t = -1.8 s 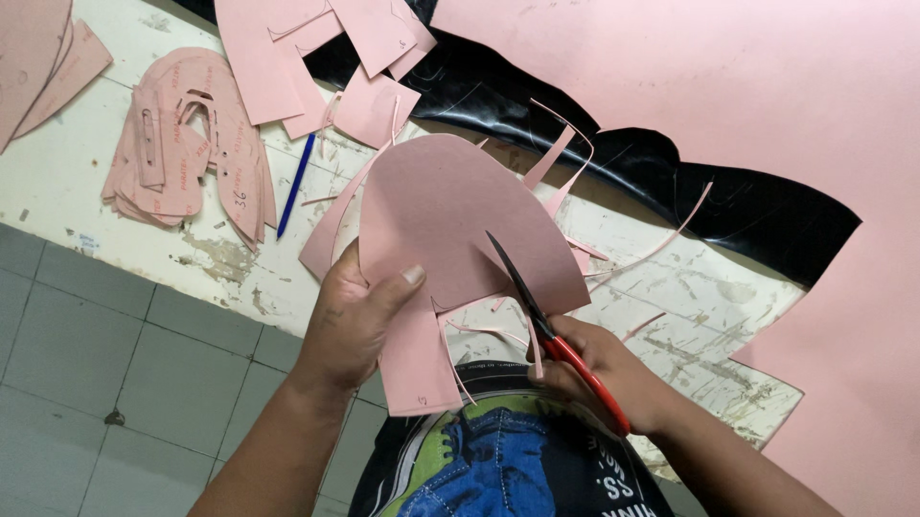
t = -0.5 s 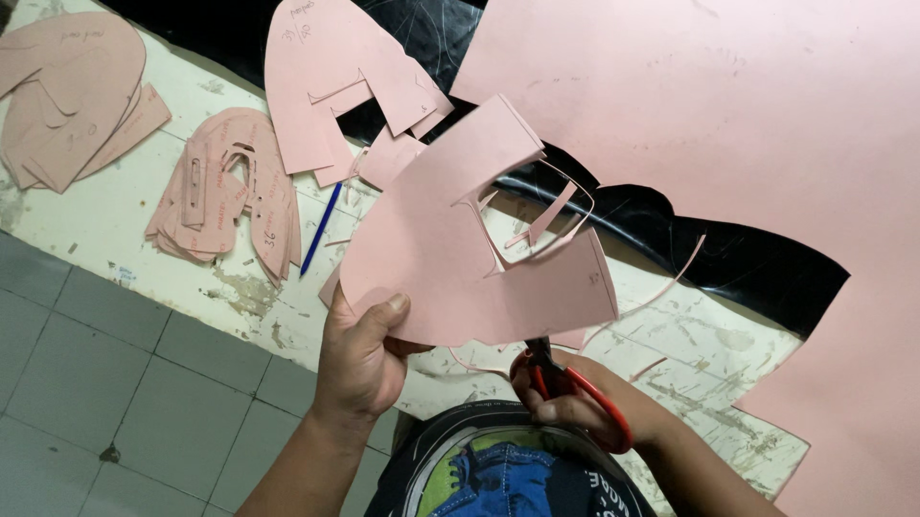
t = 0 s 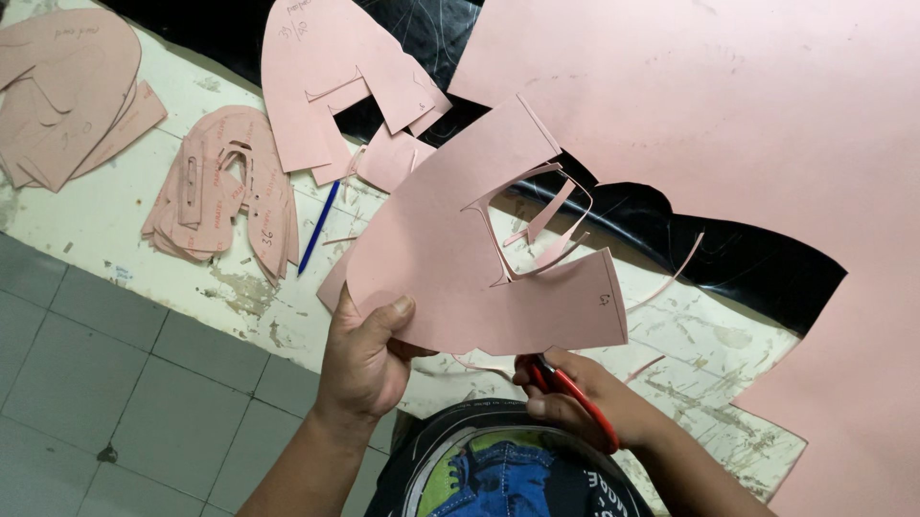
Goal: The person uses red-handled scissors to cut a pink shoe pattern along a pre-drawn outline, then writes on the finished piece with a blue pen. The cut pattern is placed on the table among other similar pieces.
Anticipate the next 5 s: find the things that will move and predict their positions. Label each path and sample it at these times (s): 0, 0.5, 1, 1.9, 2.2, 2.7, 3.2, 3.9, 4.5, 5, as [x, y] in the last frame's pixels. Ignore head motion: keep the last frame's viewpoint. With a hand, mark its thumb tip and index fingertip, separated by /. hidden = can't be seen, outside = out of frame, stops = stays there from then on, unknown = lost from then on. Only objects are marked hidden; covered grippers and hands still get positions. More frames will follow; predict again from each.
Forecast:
pink U-shaped shoe pattern: [438, 258] [483, 291] [495, 325] [507, 382] [507, 406] [559, 399] [557, 410] [571, 383] [555, 413] [580, 381]
red-handled scissors: [546, 373] [552, 306] [566, 330] [553, 352] [544, 357] [531, 297] [524, 313] [524, 295] [518, 314] [519, 296]
left hand: [403, 299]/[398, 247] [446, 336]/[443, 285] [459, 364]/[460, 306] [449, 314]/[453, 285] [466, 315]/[467, 300] [481, 324]/[480, 303] [490, 322]/[494, 314] [487, 315]/[492, 299] [484, 324]/[484, 314] [488, 324]/[493, 307]
right hand: [529, 405]/[520, 381] [539, 385]/[533, 376] [547, 367]/[541, 360] [555, 356]/[547, 350] [565, 355]/[558, 349] [548, 381]/[541, 375] [572, 341]/[565, 335] [553, 360]/[543, 353] [561, 355]/[552, 348] [553, 361]/[542, 354]

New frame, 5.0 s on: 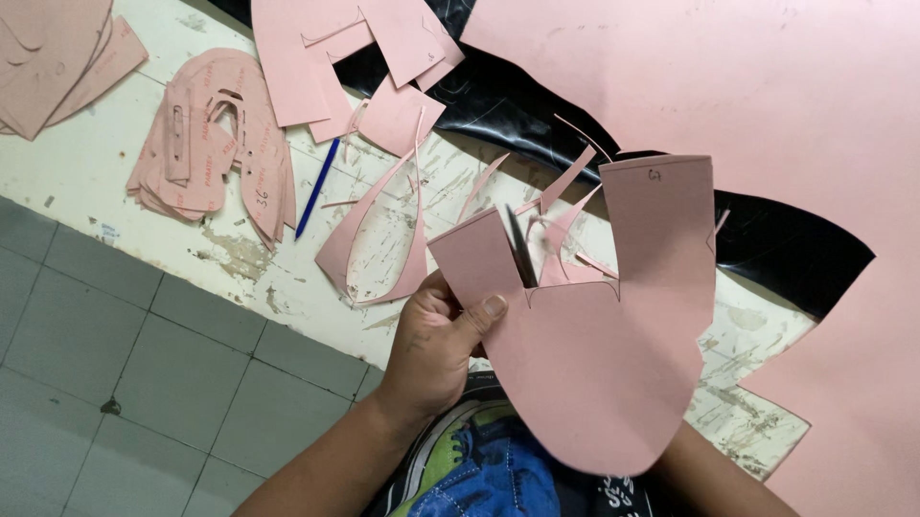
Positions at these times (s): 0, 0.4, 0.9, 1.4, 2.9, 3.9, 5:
pink U-shaped shoe pattern: [589, 359] [522, 305] [497, 342] [441, 327] [324, 203] [324, 200] [329, 212]
red-handled scissors: [525, 267] [704, 265] [679, 274] [656, 252] [522, 342] stops
left hand: [496, 296]/[501, 279] [445, 293]/[452, 271] [420, 292]/[429, 264] [380, 237]/[406, 213] [467, 243]/[484, 201] [468, 244]/[482, 205] [471, 271]/[473, 239]
right hand: [557, 335]/[545, 326] [655, 295]/[645, 274] [603, 309]/[602, 291] [601, 273]/[589, 261] [482, 376]/[502, 360] [488, 372]/[505, 364] [482, 364]/[496, 361]

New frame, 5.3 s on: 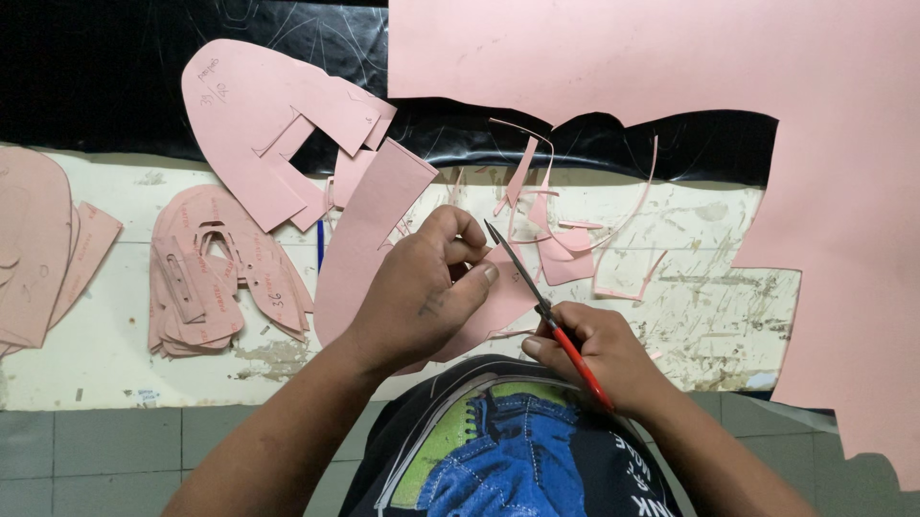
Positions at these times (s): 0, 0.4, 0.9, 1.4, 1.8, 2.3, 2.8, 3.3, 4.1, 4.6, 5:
pink U-shaped shoe pattern: [352, 280] [350, 279] [434, 334] [412, 343] [413, 344] [412, 345] [412, 345] [412, 346] [412, 348] [381, 295] [375, 368]
red-handled scissors: [548, 313] [550, 311] [604, 309] [557, 321] [551, 312] [551, 309] [554, 311] [554, 312] [544, 299] [625, 238] [620, 259]
left hand: [490, 274]/[478, 249] [486, 273]/[472, 250] [444, 214]/[408, 152] [461, 264]/[482, 270] [471, 262]/[487, 275] [473, 263]/[489, 273] [474, 265]/[488, 278] [473, 267]/[481, 284] [491, 278]/[512, 290] [330, 196]/[352, 197] [327, 330]/[335, 305]
right hand: [529, 349]/[547, 349] [525, 346]/[548, 352] [553, 345]/[559, 332] [538, 366]/[537, 339] [538, 362]/[541, 333] [539, 358]/[547, 332] [542, 352]/[568, 353] [538, 351]/[574, 356] [529, 343]/[555, 343] [591, 276]/[635, 281] [613, 293]/[643, 298]

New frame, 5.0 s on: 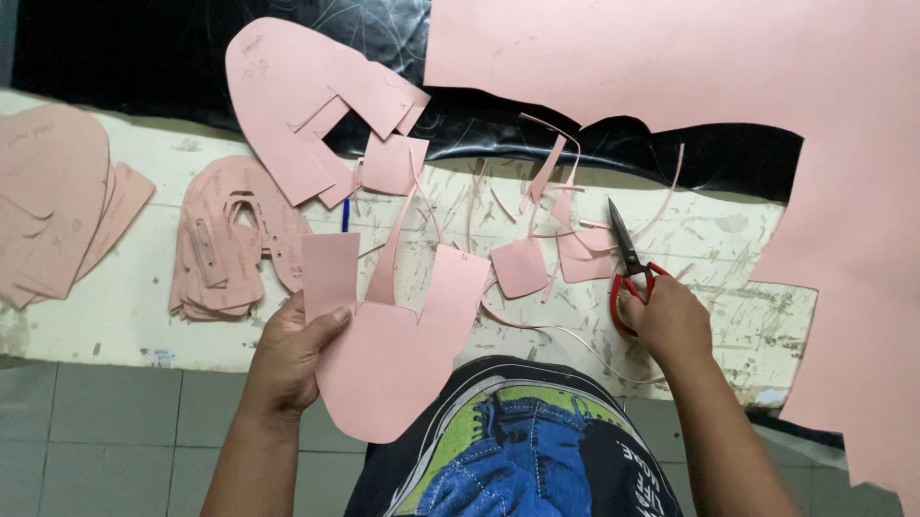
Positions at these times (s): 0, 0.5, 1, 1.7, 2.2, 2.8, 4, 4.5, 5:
pink U-shaped shoe pattern: [385, 352] [354, 379] [291, 349] [321, 312] [343, 374] [493, 397] [518, 319] [524, 356] [641, 339]
blue pen: [345, 223] [345, 223] [415, 249] [524, 214] [582, 280] [590, 401] [595, 300] [604, 336] [678, 294]
square pink offcut: [519, 267] [519, 267] [519, 267] [519, 267] [519, 267] [519, 267] hidden [426, 264] [371, 194]
angular pink offcut with curved edge: [586, 256] [586, 256] [586, 256] [586, 256] [586, 256] [586, 256] [572, 312] [574, 349] [610, 259]
long curved pink trimming: [384, 273] [384, 273] [438, 300] [466, 352] [466, 352] [466, 352] hidden hidden hidden
left hand: [342, 309]/[351, 286] [325, 408]/[331, 367] [264, 379]/[261, 354] [291, 339]/[287, 311] [304, 393]/[303, 363] [454, 393]/[464, 372] [518, 332]/[510, 278] [416, 285]/[410, 229] [524, 289]/[532, 230]
right hand: [624, 302]/[654, 309] [400, 269]/[373, 241] [448, 246]/[435, 236] [530, 223]/[530, 216] [588, 281]/[589, 269] [565, 397]/[554, 385] [565, 299]/[603, 264] [568, 352]/[585, 342] [614, 299]/[615, 297]

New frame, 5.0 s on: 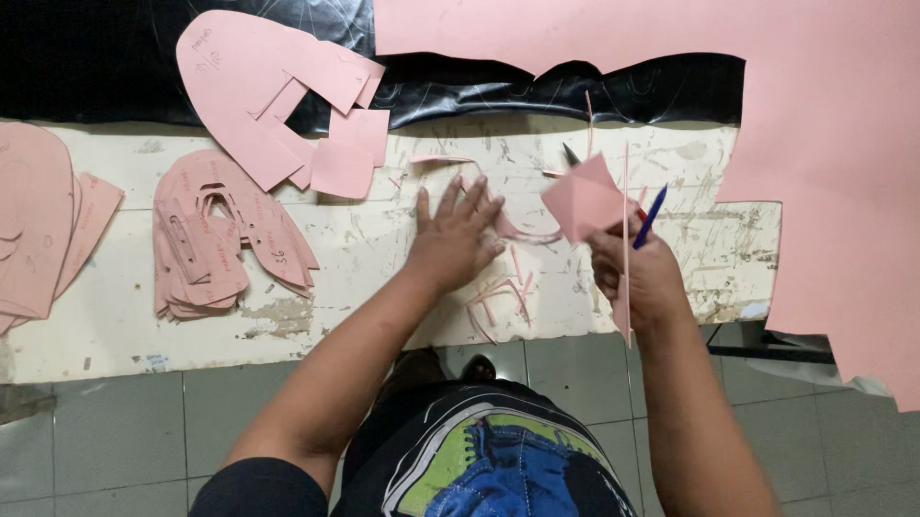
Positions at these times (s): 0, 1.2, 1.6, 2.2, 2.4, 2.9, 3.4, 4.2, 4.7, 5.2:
pink U-shaped shoe pattern: [624, 273] [528, 248] [482, 191] [511, 194] [521, 200] [515, 198] stops
red-handled scissors: [578, 167] [578, 167] [578, 167] [613, 209] [648, 209] [659, 204] stops
blue pen: [650, 218] [617, 263] [588, 256] [624, 255] [668, 249] [544, 224] [547, 162] [528, 187] stops
angular pink offcut with curved edge: [582, 198] [416, 146] stops
left hand: [506, 247]/[505, 189] [436, 200]/[434, 176] [458, 252]/[440, 210] [480, 262]/[458, 206] [480, 259]/[472, 201] [476, 260]/[472, 207] [487, 265]/[482, 218] stops
right hand: [593, 238]/[593, 238] [574, 263]/[571, 259] [578, 262]/[578, 239] [611, 254]/[631, 229] [652, 251]/[670, 233] [547, 216]/[543, 182] [521, 167]/[511, 161] [493, 200]/[494, 189] stops

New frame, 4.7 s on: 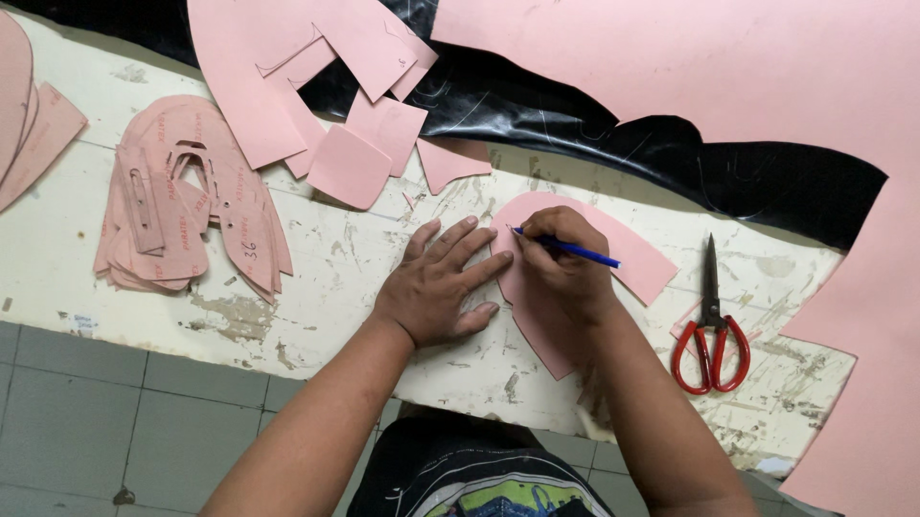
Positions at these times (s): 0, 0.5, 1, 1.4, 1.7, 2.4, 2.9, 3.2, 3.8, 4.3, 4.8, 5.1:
blue pen: [568, 248] [568, 244] [570, 244] [580, 244] [573, 242] [579, 240] [582, 240] [600, 238] [582, 259] stops
right hand: [526, 243]/[529, 234] [522, 239]/[527, 231] [523, 235]/[530, 231] [535, 232]/[542, 225] [527, 230]/[535, 224] [532, 228]/[541, 226] [538, 225]/[546, 222] [551, 230]/[559, 220] [537, 253]/[543, 247] stops

